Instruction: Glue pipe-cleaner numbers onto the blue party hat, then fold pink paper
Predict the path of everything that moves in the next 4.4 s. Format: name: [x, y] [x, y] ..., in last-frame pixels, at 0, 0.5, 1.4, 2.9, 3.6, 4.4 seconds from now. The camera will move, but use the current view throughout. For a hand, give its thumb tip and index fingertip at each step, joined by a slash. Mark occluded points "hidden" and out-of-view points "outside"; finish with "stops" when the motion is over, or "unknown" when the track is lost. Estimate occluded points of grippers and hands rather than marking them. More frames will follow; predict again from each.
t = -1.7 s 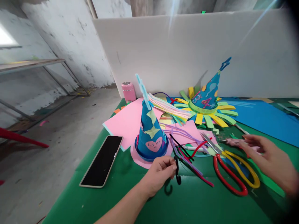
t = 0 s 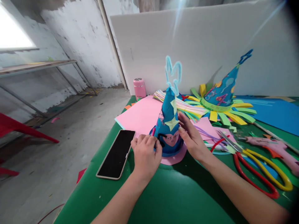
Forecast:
left hand: [157, 141]/[158, 145] [158, 140]/[158, 145] [157, 140]/[158, 144] [150, 138]/[150, 139] [159, 133]/[156, 116] [160, 133]/[155, 116]
right hand: [180, 130]/[180, 114] [180, 130]/[180, 114] [167, 139]/[181, 113] [166, 138]/[181, 113] [166, 137]/[180, 113] [165, 144]/[184, 117]

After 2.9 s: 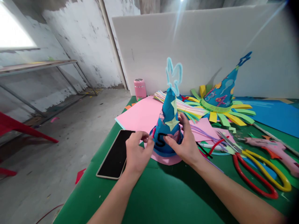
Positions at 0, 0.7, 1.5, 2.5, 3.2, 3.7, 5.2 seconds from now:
left hand: [151, 138]/[150, 139] [159, 133]/[156, 116] [161, 133]/[156, 116] stops
right hand: [167, 138]/[182, 114] [167, 137]/[181, 114] [165, 144]/[184, 118] [161, 141]/[184, 119] [164, 142]/[185, 118] [162, 145]/[184, 119] [164, 141]/[182, 120]

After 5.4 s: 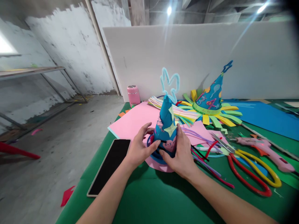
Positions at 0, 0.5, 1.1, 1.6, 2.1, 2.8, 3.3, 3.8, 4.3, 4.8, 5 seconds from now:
black pipe-cleaner number 5: [158, 148] [160, 149] [160, 150] [160, 149] [160, 149] [160, 149] [149, 140] stops
blue party hat with pink brim and crown topper: [165, 132] [165, 132] [165, 132] [165, 132] [165, 132] [165, 132] [164, 134] [163, 134] [160, 133] [159, 130] [159, 130]
left hand: [159, 141]/[152, 124] [162, 141]/[153, 121] [161, 141]/[153, 122] [161, 141]/[152, 122] [161, 141]/[153, 122] [161, 141]/[152, 122] [149, 139]/[145, 125] [145, 156]/[148, 158] [155, 152]/[146, 139] [154, 154]/[154, 151] [184, 158]/[186, 168]
right hand: [162, 150]/[179, 125] [165, 150]/[180, 125] [166, 151]/[180, 125] [159, 152]/[179, 126] [162, 151]/[180, 126] [165, 150]/[181, 126] [168, 153]/[184, 126] [186, 149]/[192, 127] [182, 157]/[185, 132] [214, 138]/[217, 120] [240, 124]/[242, 113]

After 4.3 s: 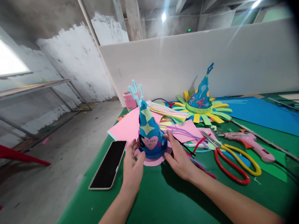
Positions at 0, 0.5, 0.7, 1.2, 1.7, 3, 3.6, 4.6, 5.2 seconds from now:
red pipe cleaner: [199, 143] [199, 143] [199, 143] [199, 143] [194, 147] [219, 101] [229, 107] [188, 134] [179, 148]
bunch of purple, black and magenta pipe cleaners: [190, 154] [190, 154] [190, 154] [190, 154] [190, 154] [184, 129] [184, 128] [181, 127] [181, 127]
left hand: [143, 149]/[136, 139] [139, 150]/[139, 148] [162, 152]/[164, 160] [186, 176]/[193, 172] [193, 174]/[197, 160] [195, 137]/[195, 130] [184, 139]/[185, 139] [178, 161]/[181, 166] [175, 149]/[181, 150]
right hand: [168, 153]/[169, 130] [193, 134]/[195, 118] [217, 120]/[219, 110] [191, 131]/[187, 127] [199, 145]/[195, 149] [222, 99]/[220, 93] [230, 110]/[228, 102] [197, 133]/[198, 131] [192, 139]/[190, 141]

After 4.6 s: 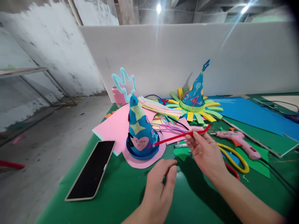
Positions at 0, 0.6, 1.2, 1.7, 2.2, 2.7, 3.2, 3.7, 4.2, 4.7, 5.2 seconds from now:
red pipe cleaner: [184, 135] [173, 149] [180, 150] [185, 153] [180, 154] [179, 149] [176, 151] [182, 155] [178, 158] [181, 159] [179, 157]
left hand: [173, 166]/[175, 171] [169, 152]/[176, 153] [170, 157]/[176, 157] [175, 163]/[175, 167] [181, 169]/[180, 172] [166, 154]/[165, 152] [168, 157]/[173, 163] [173, 162]/[175, 176] [175, 165]/[177, 178] [168, 156]/[168, 169] [168, 156]/[169, 169]
right hand: [193, 133]/[194, 132] [188, 141]/[185, 142] [187, 141]/[182, 142] [185, 143]/[178, 140] [180, 151]/[173, 149] [184, 147]/[179, 150] [180, 149]/[175, 148] [182, 146]/[176, 144] [178, 151]/[172, 150] [178, 155]/[171, 152] [180, 150]/[175, 155]

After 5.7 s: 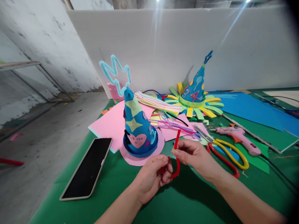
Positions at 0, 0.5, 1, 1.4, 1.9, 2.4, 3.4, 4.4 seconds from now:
red pipe cleaner: [178, 166] [175, 165] [175, 168] [176, 167] [180, 155] [164, 158] [164, 164] [169, 169]
left hand: [168, 157]/[170, 170] [172, 162]/[172, 174] [172, 162]/[172, 172] [172, 164]/[174, 173] [172, 159]/[169, 151] [164, 153]/[168, 158] [163, 151]/[165, 157] [164, 152]/[162, 166]
right hand: [174, 152]/[178, 155] [168, 148]/[171, 152] [166, 153]/[170, 157] [166, 153]/[172, 158] [176, 141]/[183, 149] [182, 145]/[178, 142] [182, 159]/[176, 165] [182, 150]/[177, 152]

